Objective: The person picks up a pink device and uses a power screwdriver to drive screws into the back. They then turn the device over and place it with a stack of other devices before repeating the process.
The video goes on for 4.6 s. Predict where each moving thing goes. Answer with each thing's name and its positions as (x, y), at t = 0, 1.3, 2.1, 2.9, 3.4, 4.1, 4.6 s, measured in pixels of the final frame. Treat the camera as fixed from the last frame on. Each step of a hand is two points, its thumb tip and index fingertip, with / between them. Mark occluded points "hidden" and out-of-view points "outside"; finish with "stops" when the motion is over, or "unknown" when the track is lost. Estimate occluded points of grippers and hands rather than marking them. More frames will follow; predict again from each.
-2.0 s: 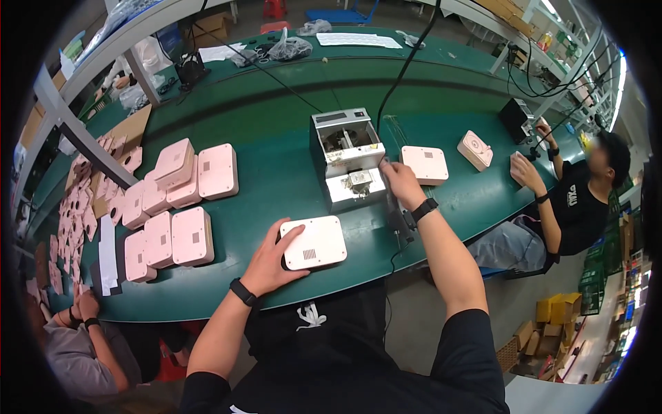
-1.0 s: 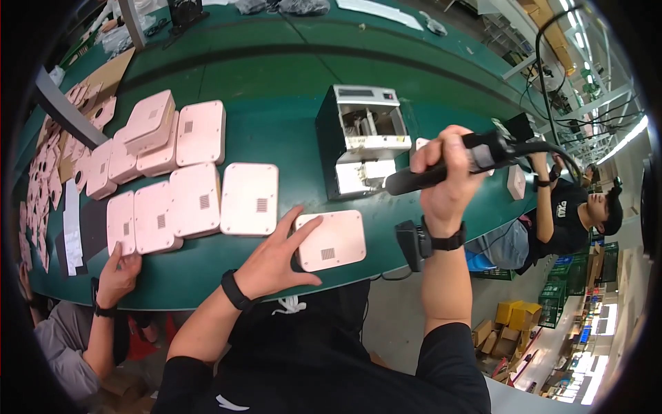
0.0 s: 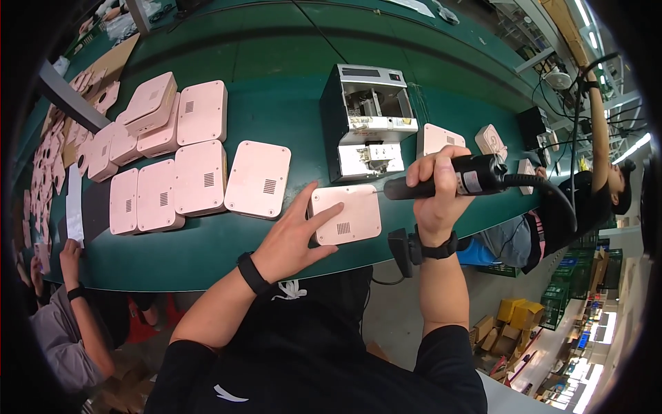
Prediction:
black power screwdriver: (447, 180) (275, 255) (284, 273) (480, 162) (452, 162) (459, 157) (464, 153)
pink plastic device: (345, 214) (356, 233) (356, 233) (346, 216) (349, 212) (349, 213) (357, 212)
left hand: (331, 248)/(343, 206) (44, 115)/(77, 62) (75, 106)/(125, 71) (326, 257)/(330, 207) (333, 243)/(339, 194) (334, 245)/(341, 195) (339, 243)/(352, 198)
right hand: (445, 160)/(440, 154) (218, 292)/(225, 229) (219, 286)/(245, 237) (497, 131)/(482, 127) (459, 135)/(446, 132) unknown

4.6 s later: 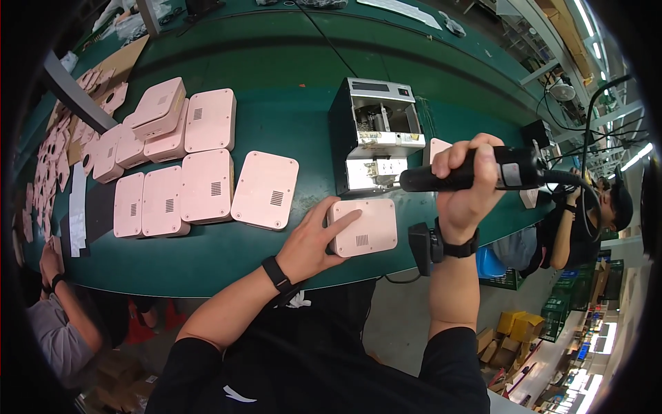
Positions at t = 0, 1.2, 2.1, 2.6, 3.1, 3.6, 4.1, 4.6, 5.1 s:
black power screwdriver: (471, 172) (414, 198) (474, 219) (463, 226) (457, 221) (466, 184) (450, 242) (442, 237) (458, 212)
right hand: (484, 147)/(473, 145) (398, 185)/(399, 169) (488, 199)/(478, 192) (469, 208)/(462, 201) (463, 207)/(455, 197) (476, 160)/(464, 154) (456, 232)/(447, 215) (452, 228)/(442, 211) (475, 190)/(460, 177)

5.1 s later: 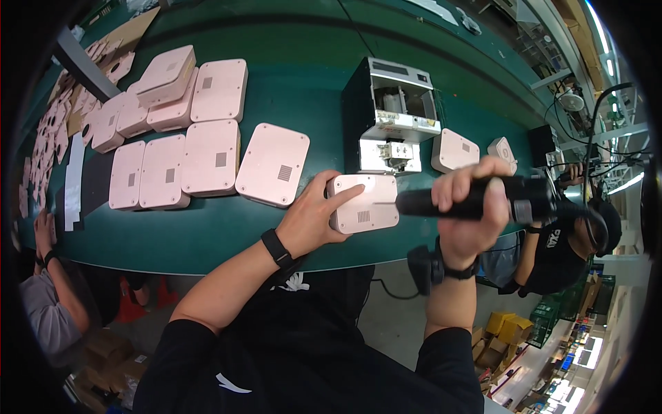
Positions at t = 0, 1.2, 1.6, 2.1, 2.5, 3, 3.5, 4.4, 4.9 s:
black power screwdriver: (476, 200) (524, 302) (506, 331) (499, 255) (457, 221) (490, 155) (477, 179) (459, 182) (486, 162)
pink plastic device: (363, 203) (393, 234) (468, 216) (490, 206) stops
pink plastic device: (272, 164) (272, 164) (272, 164) (281, 164) (315, 222) (349, 209) (353, 210) (351, 210) (363, 210)
left hand: (343, 233)/(361, 189) (378, 238)/(376, 212) (459, 200)/(448, 211) (312, 201)/(304, 154) (291, 254)/(327, 221) (323, 239)/(343, 192) (330, 240)/(348, 197) (329, 240)/(346, 199) (340, 240)/(359, 197)
right hand: (495, 179)/(479, 165) (563, 331)/(554, 298) (523, 348)/(515, 323) (514, 261)/(504, 235) (451, 206)/(456, 198) (494, 126)/(490, 125) (480, 157)/(474, 151) (452, 166)/(453, 161) (491, 140)/(487, 134)

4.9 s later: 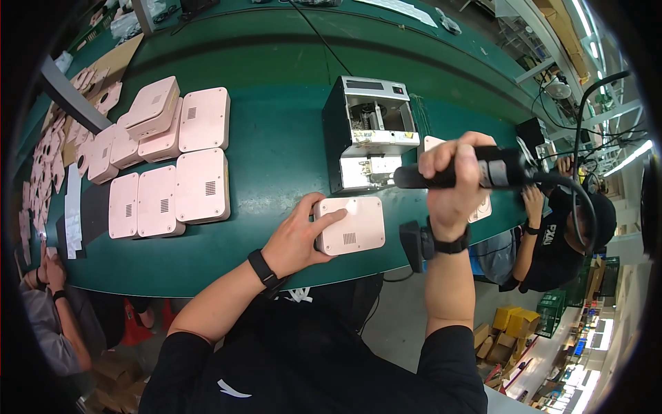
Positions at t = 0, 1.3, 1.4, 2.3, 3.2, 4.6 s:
black power screwdriver: (461, 171) (437, 180) (436, 177) (434, 193) (411, 193) (451, 228)
pink plastic device: (349, 225) hidden hidden (362, 224) (362, 224) (341, 220)
right hand: (465, 149)/(461, 142) (428, 163)/(428, 157) (429, 160)/(428, 154) (431, 179)/(424, 163) (401, 184)/(401, 168) (451, 215)/(449, 204)

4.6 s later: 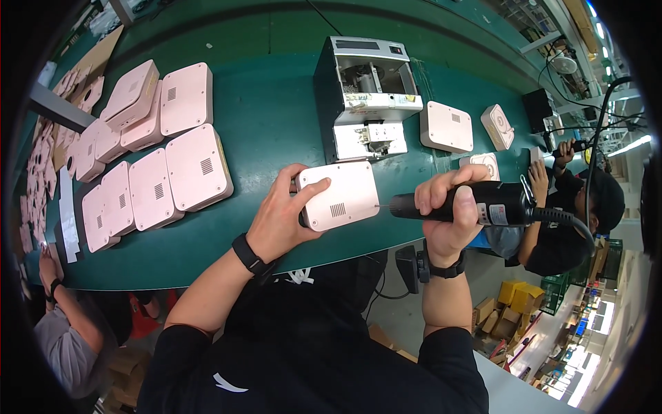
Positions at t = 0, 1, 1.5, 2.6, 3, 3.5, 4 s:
black power screwdriver: (461, 204) (467, 186) (439, 225) (452, 219) (406, 241) (398, 244) (400, 244)
pink plastic device: (338, 195) (341, 194) (343, 194) (345, 192) (345, 193) (347, 194) (352, 191)
left hand: (320, 227)/(328, 183) (324, 227)/(332, 181) (325, 227)/(335, 183) (329, 225)/(338, 179) (331, 225)/(338, 180) (334, 224)/(340, 182) (336, 223)/(344, 182)
right hand: (462, 188)/(458, 176) (477, 162)/(465, 149) (435, 223)/(432, 194) (469, 205)/(453, 175) (407, 255)/(407, 205) (378, 251)/(390, 210) (364, 253)/(382, 208)

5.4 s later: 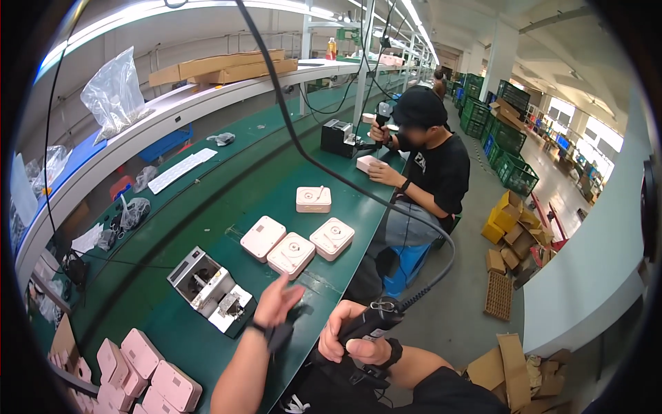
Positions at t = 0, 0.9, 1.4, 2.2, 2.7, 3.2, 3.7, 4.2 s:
black power screwdriver: (362, 328) (282, 303) (226, 269) (237, 297) (232, 278) (228, 296) (224, 301) (235, 280)
pink plastic device: (176, 386) (191, 391) (245, 368) (245, 364) (249, 360) (250, 353) (250, 353) (255, 349)
left hand: (284, 273)/(289, 276) (221, 406)/(195, 387) (262, 393)/(242, 366) (264, 388)/(241, 359) (268, 384)/(245, 356) (270, 376)/(248, 348) (269, 375)/(247, 348) (272, 373)/(253, 344)
right hand: (351, 347)/(336, 330) (275, 297)/(276, 287) (212, 253)/(213, 255) (226, 292)/(225, 290) (219, 268)/(219, 268) (217, 283)/(215, 283) (214, 294)/(214, 292) (224, 268)/(224, 267)

